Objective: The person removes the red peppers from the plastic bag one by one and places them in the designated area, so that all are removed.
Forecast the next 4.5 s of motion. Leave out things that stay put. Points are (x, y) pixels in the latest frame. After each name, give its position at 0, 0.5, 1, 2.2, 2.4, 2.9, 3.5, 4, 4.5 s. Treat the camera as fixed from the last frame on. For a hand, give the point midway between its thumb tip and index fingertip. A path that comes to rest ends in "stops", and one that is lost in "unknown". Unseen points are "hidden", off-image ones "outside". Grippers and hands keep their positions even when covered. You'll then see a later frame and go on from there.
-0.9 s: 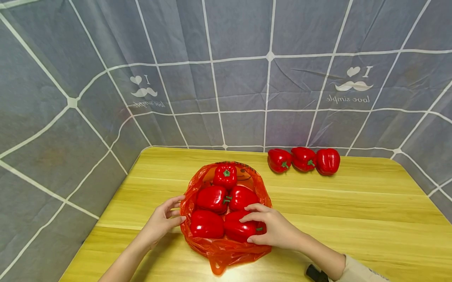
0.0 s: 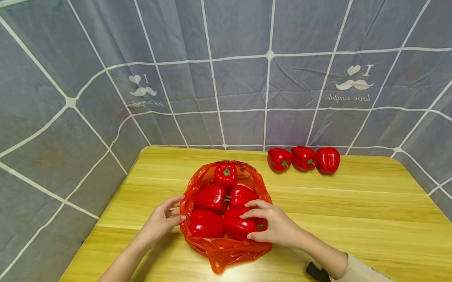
red bell pepper: (241, 224) (240, 221) (247, 209) (275, 191) (280, 190) (289, 187) (290, 187) (288, 187) (286, 183)
right hand: (242, 229) (242, 224) (251, 212) (280, 194) (284, 192) (292, 188) (292, 188) (290, 187) (287, 184)

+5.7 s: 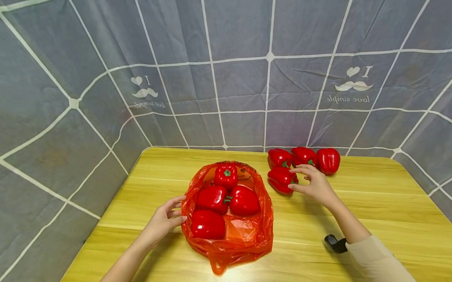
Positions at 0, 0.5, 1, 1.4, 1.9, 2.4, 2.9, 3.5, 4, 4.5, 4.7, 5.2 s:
red bell pepper: (244, 201) (244, 201) (244, 201) (244, 201) (245, 201) (245, 201) (244, 200) (244, 202) (245, 202) (246, 202) (247, 200) (252, 193)
right hand: (288, 180) (278, 184) (256, 191) (243, 196) (241, 200) (241, 205) (240, 205) (240, 207) (241, 208) (243, 207) (244, 205) (250, 199)

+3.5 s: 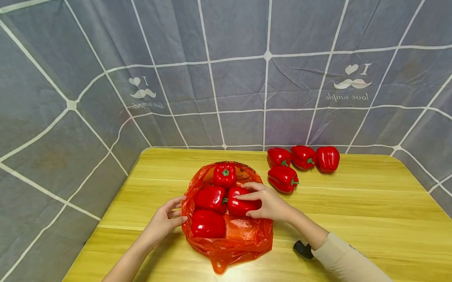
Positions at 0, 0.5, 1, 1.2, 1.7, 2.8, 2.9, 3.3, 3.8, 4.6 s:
red bell pepper: (243, 201) (244, 202) (245, 201) (246, 200) (251, 192) (294, 175) (299, 175) (309, 173) (318, 175) (321, 181)
right hand: (239, 207) (240, 208) (242, 207) (243, 204) (249, 198) (293, 180) (297, 179) (306, 177) (317, 177) (318, 182)

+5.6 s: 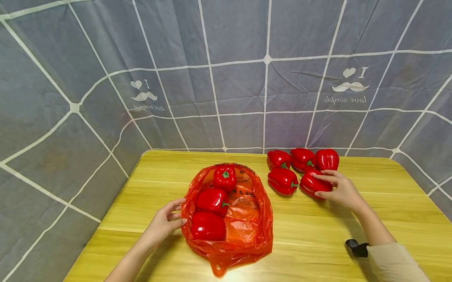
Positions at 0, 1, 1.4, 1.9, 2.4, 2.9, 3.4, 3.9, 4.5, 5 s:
right hand: (314, 185) (311, 182) (312, 182) (313, 182) (308, 182) (295, 189) (272, 199) (246, 212) (222, 227) (212, 231)

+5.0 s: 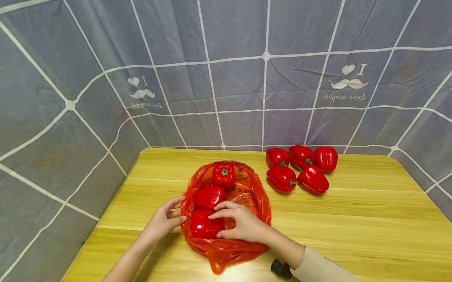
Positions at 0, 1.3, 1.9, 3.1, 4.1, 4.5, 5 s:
red bell pepper: (208, 224) (209, 225) (215, 223) (227, 214) (254, 195) (267, 188) (284, 183)
right hand: (210, 229) (210, 229) (216, 228) (230, 217) (257, 199) (271, 193) (289, 189)

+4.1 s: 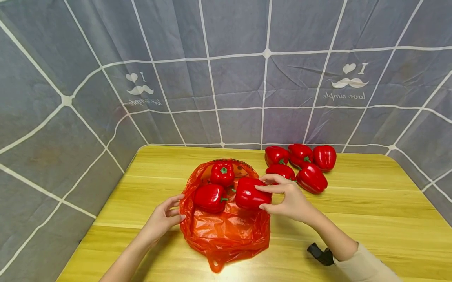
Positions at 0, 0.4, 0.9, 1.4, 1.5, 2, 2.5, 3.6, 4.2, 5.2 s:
red bell pepper: (254, 193) (266, 186) (284, 182) (300, 178) (305, 178) (319, 176) (330, 176) (346, 178) (347, 182) (342, 179)
right hand: (257, 198) (271, 192) (288, 188) (306, 184) (309, 184) (324, 181) (335, 179) (352, 179) (353, 182) (346, 180)

